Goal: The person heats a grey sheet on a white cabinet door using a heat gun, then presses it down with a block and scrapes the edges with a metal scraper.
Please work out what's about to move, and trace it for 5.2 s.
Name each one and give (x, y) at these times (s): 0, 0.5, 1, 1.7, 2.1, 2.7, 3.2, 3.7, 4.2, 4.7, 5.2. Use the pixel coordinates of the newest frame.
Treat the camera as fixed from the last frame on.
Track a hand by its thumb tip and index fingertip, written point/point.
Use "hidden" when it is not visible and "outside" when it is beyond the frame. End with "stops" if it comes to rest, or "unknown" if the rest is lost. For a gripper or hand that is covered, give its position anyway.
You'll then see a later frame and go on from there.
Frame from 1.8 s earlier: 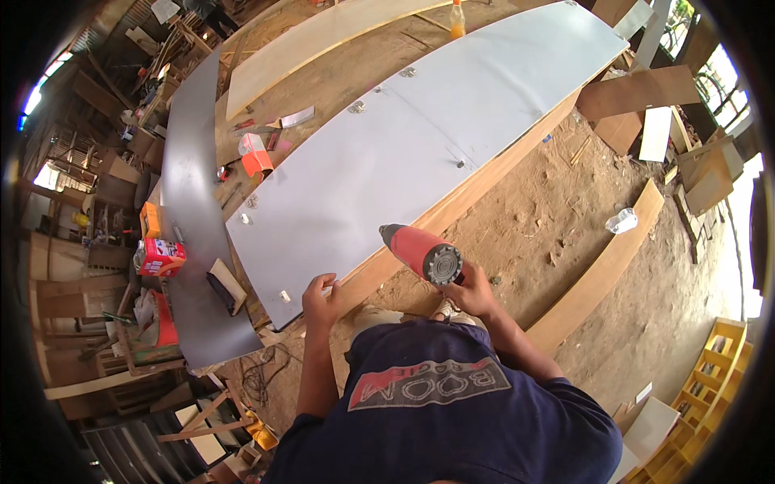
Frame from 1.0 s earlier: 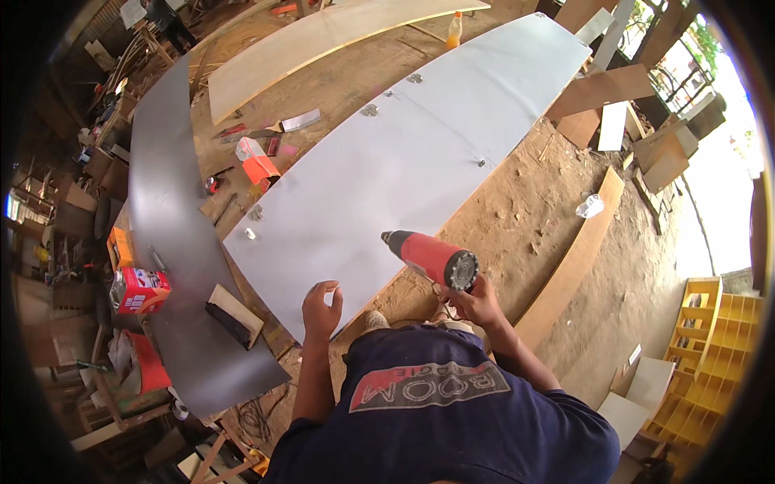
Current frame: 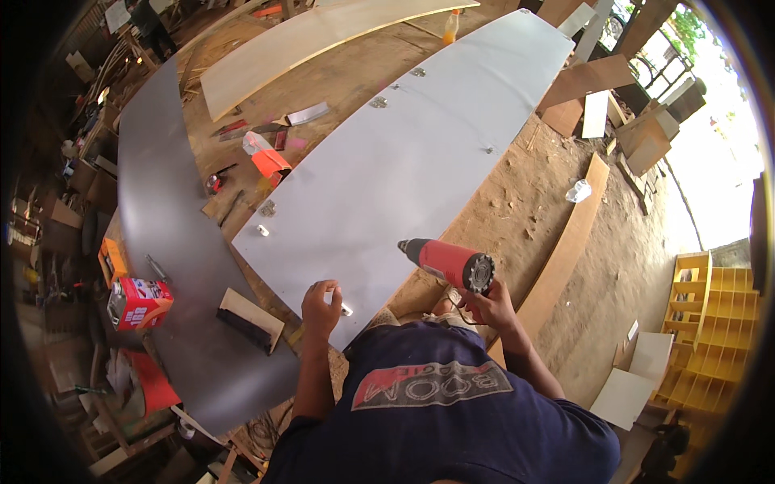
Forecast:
red and black heat gun: (447, 263) (440, 277) (454, 269) (481, 253) (461, 266) (471, 241) (471, 238) (470, 239) (468, 249) (483, 248) (453, 271)
left hand: (337, 289)/(333, 284) (339, 283)/(336, 278) (340, 285)/(337, 280) (341, 281)/(339, 277) (339, 279)/(337, 275) (332, 279)/(329, 274) (334, 278)/(332, 274) (340, 279)/(338, 275) (341, 294)/(339, 289) (343, 299)/(340, 294) (341, 309)/(338, 305)
right hand: (462, 288)/(461, 288) (461, 304)/(459, 300) (472, 295)/(473, 297) (490, 284)/(489, 282) (479, 295)/(478, 292) (475, 273)/(475, 271) (474, 269)/(474, 265) (475, 270)/(474, 265) (476, 280)/(474, 276) (486, 282)/(484, 279) (468, 301)/(466, 298)

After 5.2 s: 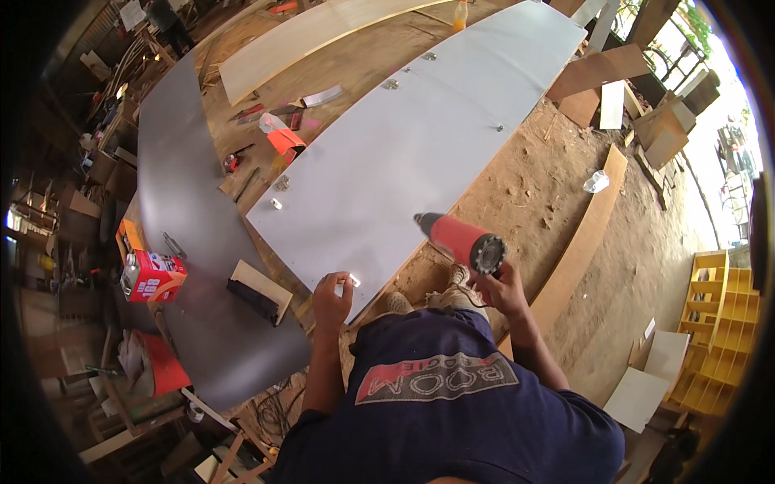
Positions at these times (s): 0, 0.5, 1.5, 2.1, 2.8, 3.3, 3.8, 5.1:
red and black heat gun: (460, 240) (458, 242) (381, 259) (279, 323) (238, 311) (230, 311) (257, 330) (265, 315)
wooden block with black cloth: (259, 292) (259, 292) (259, 292) (259, 292) (259, 292) (259, 292) (259, 292) (432, 180)
left hand: (349, 280)/(346, 277) (345, 291)/(342, 287) (379, 294)/(397, 275) (264, 330)/(263, 314) (227, 296)/(235, 320) (239, 285)/(216, 304) (265, 315)/(245, 348) (266, 320)/(261, 316)
right hand: (475, 270)/(473, 268) (477, 269)/(475, 269) (420, 290)/(405, 258) (382, 319)/(357, 287) (400, 307)/(389, 281) (397, 302)/(387, 278) (302, 310)/(291, 284) (437, 218)/(448, 164)

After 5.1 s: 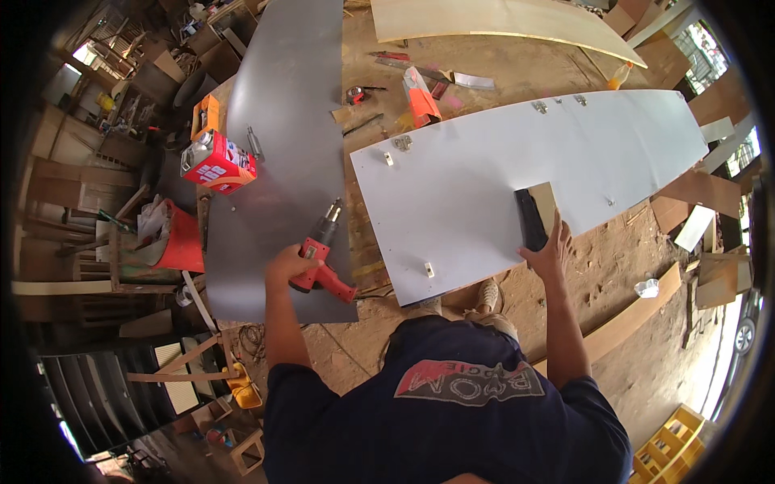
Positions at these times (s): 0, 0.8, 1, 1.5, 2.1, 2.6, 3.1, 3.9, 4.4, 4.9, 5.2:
wooden block with black cloth: (536, 215) (463, 240) (489, 230) (505, 224) (513, 248) (543, 171) (534, 193) (526, 120) (557, 230) (520, 155) (496, 121)
left hand: (314, 266)/(308, 259) (396, 256)/(388, 243) (416, 276)/(409, 262) (436, 270)/(432, 250) (485, 249)/(492, 238) (520, 174)/(521, 168) (517, 209)/(519, 194) (510, 131)/(507, 122) (545, 253)/(540, 221) (515, 175)/(506, 150) (492, 137)/(482, 113)
right hand: (521, 250)/(555, 208) (467, 266)/(488, 235) (490, 255)/(515, 220) (501, 246)/(523, 218) (495, 262)/(497, 244) (532, 182)/(529, 180) (524, 215)/(523, 199) (516, 131)/(512, 127) (561, 243)/(553, 214) (526, 173)/(519, 146) (503, 135)/(495, 110)

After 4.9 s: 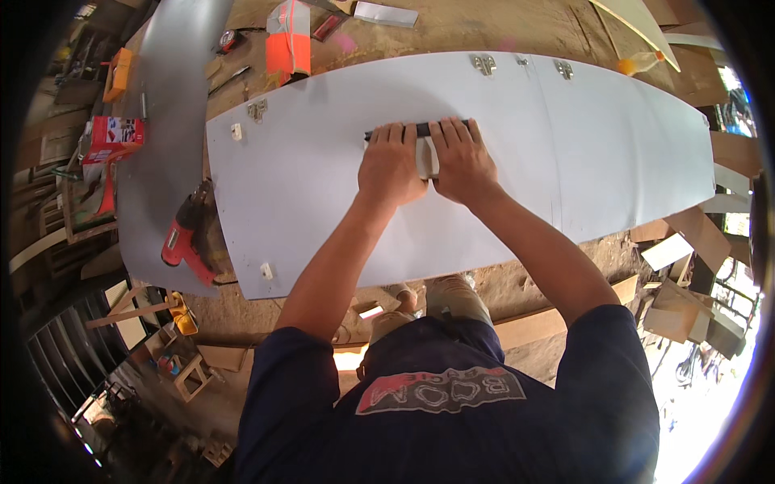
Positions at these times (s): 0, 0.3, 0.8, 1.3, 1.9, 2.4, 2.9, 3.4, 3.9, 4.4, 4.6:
wooden block with black cloth: (423, 145) (407, 83) (409, 156) (390, 243) (351, 99) (366, 125) (404, 308) (442, 159) (482, 235) (519, 198) (517, 201)
left hand: (416, 168)/(410, 129) (402, 104)/(394, 67) (401, 178)/(398, 144) (385, 268)/(380, 223) (349, 122)/(344, 80) (356, 144)/(353, 108) (400, 328)/(397, 286) (400, 280)/(381, 245) (402, 270)/(396, 251) (399, 270)/(358, 243) (400, 275)/(338, 244)
right hand: (438, 166)/(437, 125) (422, 102)/(420, 64) (434, 168)/(421, 137) (407, 257)/(400, 218) (370, 107)/(364, 77) (383, 135)/(374, 107) (426, 312)/(418, 282) (478, 178)/(469, 161) (491, 253)/(493, 234) (526, 180)/(536, 158) (436, 99)/(427, 76)

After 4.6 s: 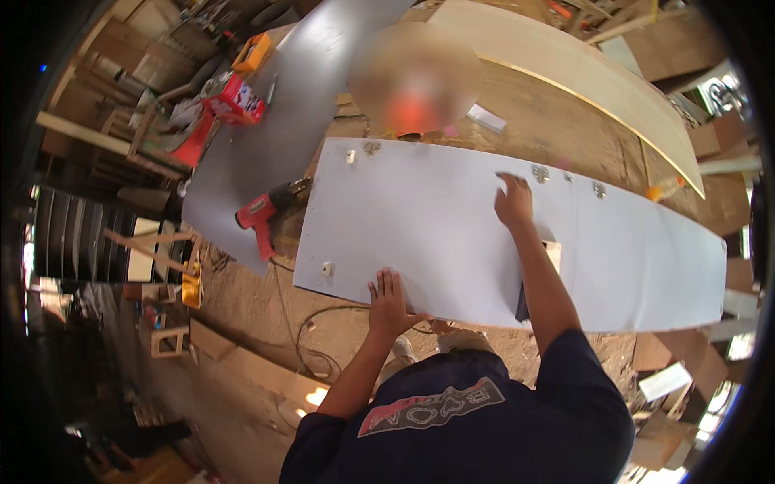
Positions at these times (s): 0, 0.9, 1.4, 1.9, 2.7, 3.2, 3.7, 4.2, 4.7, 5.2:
metal try square with red handle: hidden (435, 100) (440, 240) (438, 341) (440, 365) (432, 359) (422, 361) (422, 364) (410, 362) (404, 352)
left hand: (429, 316)/(392, 273) (433, 321)/(421, 297) (440, 272)/(448, 273) (410, 360)/(413, 355) (445, 308)/(451, 304) (447, 309)/(454, 305) (448, 310)/(456, 309) (428, 308)/(439, 300) (384, 299)/(396, 289) (373, 299)/(385, 287)
right hand: (502, 192)/(501, 173) (461, 105)/(457, 95) (523, 240)/(499, 229) (435, 332)/(436, 325) (440, 333)/(431, 335) (435, 328)/(426, 332) (424, 330)/(415, 337) (426, 333)/(419, 337) (406, 321)/(406, 327) (399, 323)/(392, 332)

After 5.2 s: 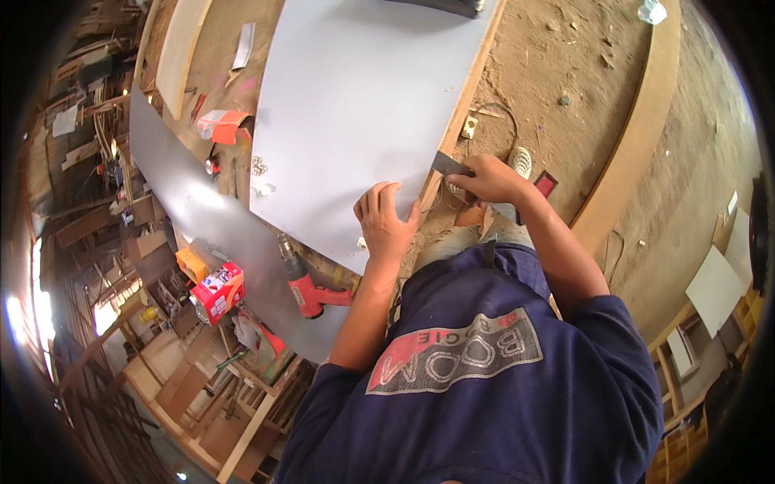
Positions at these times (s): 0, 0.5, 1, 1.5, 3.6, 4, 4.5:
metal try square with red handle: (489, 185) (468, 208) (478, 217) (516, 132) (530, 124) (498, 141) (486, 157)
right hand: (453, 179)/(467, 189) (429, 201)/(442, 198) (443, 214)/(457, 214) (479, 119)/(491, 128) (506, 107)/(514, 121) (466, 130)/(473, 134) (451, 156)/(458, 155)

